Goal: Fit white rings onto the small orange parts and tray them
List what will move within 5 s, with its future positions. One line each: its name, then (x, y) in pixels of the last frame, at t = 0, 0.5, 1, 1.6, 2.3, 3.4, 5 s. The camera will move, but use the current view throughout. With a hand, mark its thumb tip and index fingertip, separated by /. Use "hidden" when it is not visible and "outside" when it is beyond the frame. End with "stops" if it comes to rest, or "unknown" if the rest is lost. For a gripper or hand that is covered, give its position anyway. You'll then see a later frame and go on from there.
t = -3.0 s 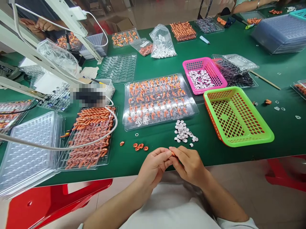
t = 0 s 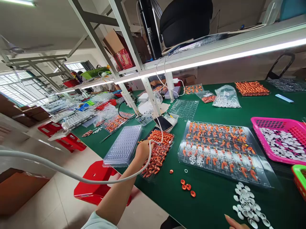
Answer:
left hand: (154, 145)/(154, 146) (154, 143)/(152, 146) (159, 151)/(158, 151) (222, 226)/outside (216, 217)/(221, 221) (197, 142)/(200, 138) (212, 135)/(209, 127)

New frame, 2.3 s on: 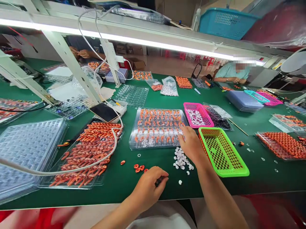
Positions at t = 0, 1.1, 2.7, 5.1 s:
left hand: (164, 178)/(168, 179) (148, 127)/(151, 123) (161, 119)/(158, 112) (178, 114)/(177, 112)
right hand: (182, 135)/(180, 129) (169, 115)/(175, 107) (173, 112)/(175, 109) (176, 118)/(178, 115)

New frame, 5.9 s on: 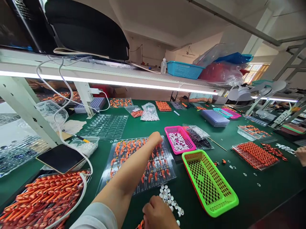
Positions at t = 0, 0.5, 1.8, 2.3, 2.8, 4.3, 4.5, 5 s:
handful of curved orange parts: (141, 225) (143, 227) (143, 227) (143, 227) (143, 227) (143, 227) (143, 219) (145, 219)
right hand: (149, 219)/(144, 216) (169, 222)/(160, 216) (139, 143)/(141, 140) (137, 142)/(141, 138) unknown

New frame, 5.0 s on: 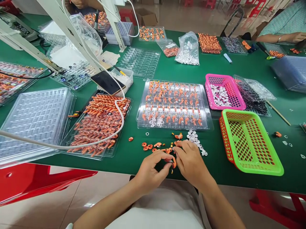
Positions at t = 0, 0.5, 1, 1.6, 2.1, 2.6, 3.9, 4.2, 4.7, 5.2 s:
orange part with yellow tip: (172, 165) (178, 159) (184, 160) (184, 182) (181, 185) (178, 181) (177, 178) (177, 180) (178, 179) (178, 176)
small white ring: hidden hidden hidden (184, 178) (181, 180) (179, 177) (177, 178) (177, 181) (178, 179) (179, 176)
left hand: (168, 163)/(173, 160) (177, 160)/(178, 159) (181, 160)/(182, 161) (187, 179)/(187, 177) (185, 176)/(181, 180) (180, 170)/(177, 176) (179, 174)/(176, 178) (180, 176)/(176, 179) (179, 173)/(176, 178) (177, 170)/(176, 175)
right hand: (179, 153)/(174, 150) (179, 166)/(177, 157) (186, 163)/(185, 163) (183, 177)/(187, 178) (182, 180)/(185, 182) (181, 177)/(184, 181) (179, 179)/(180, 178) (180, 181)/(180, 182) (180, 179)/(181, 180) (181, 176)/(182, 178)

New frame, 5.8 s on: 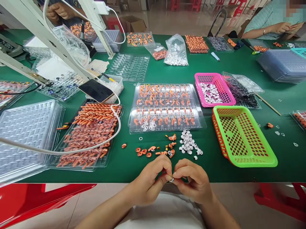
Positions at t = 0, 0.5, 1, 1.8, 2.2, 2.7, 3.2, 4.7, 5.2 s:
orange part with yellow tip: (171, 181) (171, 184) (169, 178) (171, 168) (170, 165) (168, 165) (168, 166) (168, 171) (167, 170)
small white ring: (172, 179) (172, 181) (170, 175) (172, 167) (170, 164) stops
left hand: (169, 175)/(169, 179) (169, 176)/(169, 181) (167, 173)/(168, 177) (168, 169)/(169, 171) (166, 165)/(169, 167) (165, 164)/(168, 168) (164, 166)/(167, 169) (170, 167)/(169, 168) (170, 164)/(167, 165)
right hand: (175, 181)/(174, 179) (174, 182)/(175, 183) (172, 177)/(172, 169) (179, 170)/(173, 168) (177, 168)/(171, 164) (176, 168)/(170, 163) (176, 168)/(169, 165) (178, 170)/(171, 170) (175, 166)/(172, 165)

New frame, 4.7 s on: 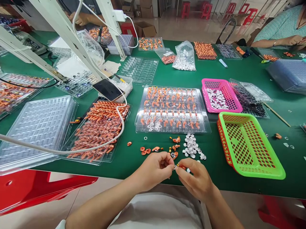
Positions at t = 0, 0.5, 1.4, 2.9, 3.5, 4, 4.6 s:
orange part with white collar: (178, 166) (176, 164) (176, 169) (183, 174) (181, 172) (178, 173) (180, 169)
left hand: (173, 169)/(172, 170) (174, 166)/(171, 167) (172, 169)/(172, 169) (151, 122)/(154, 123) (178, 169)/(179, 170) (173, 171)/(176, 173) (173, 174)/(181, 168)
right hand: (182, 172)/(175, 171) (179, 168)/(176, 166) (181, 172)/(174, 170) (186, 170)/(186, 170) (184, 169)/(183, 169) (180, 171)/(180, 168) (185, 172)/(183, 171)

